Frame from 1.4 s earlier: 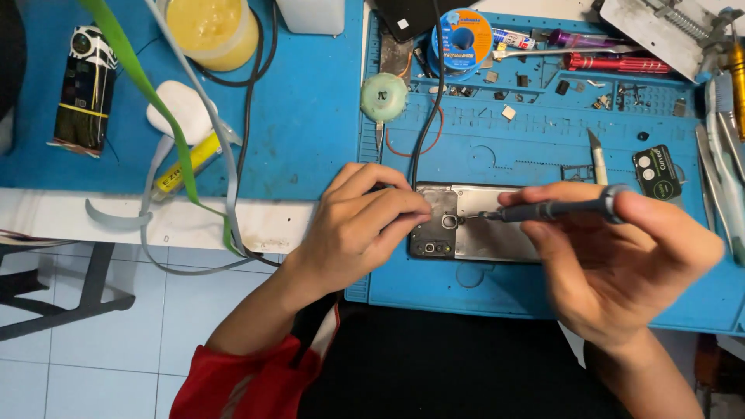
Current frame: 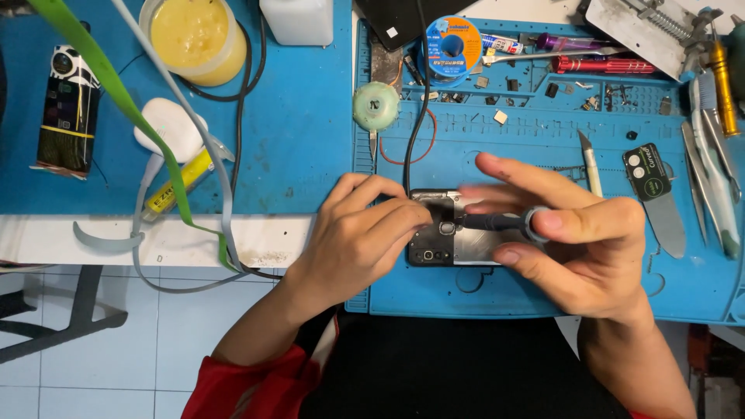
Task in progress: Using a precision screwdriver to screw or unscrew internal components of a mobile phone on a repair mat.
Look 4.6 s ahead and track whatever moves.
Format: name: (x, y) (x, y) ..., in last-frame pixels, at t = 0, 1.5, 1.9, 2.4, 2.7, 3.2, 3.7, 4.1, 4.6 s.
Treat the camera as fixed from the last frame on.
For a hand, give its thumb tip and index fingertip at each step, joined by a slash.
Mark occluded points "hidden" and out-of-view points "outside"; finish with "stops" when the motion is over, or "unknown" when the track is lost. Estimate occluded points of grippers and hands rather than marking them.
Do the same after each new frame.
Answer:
dark gray precision screwdriver: (501, 222) (476, 221) (510, 236) (501, 239) (500, 241) (510, 249) (499, 257) (497, 257) (500, 275)
left hand: (418, 212)/(425, 219) (419, 211)/(424, 220) (438, 234)/(426, 220) (438, 232)/(426, 217) (437, 230)/(428, 216) (443, 243)/(432, 220) (429, 219)/(426, 213) stops
right hand: (508, 257)/(539, 221) (469, 244)/(508, 221) (493, 247)/(579, 232) (481, 248)/(567, 232) (473, 249)/(557, 243) (495, 267)/(556, 237) (490, 273)/(532, 249) (488, 273)/(526, 251) (504, 296)/(530, 289)

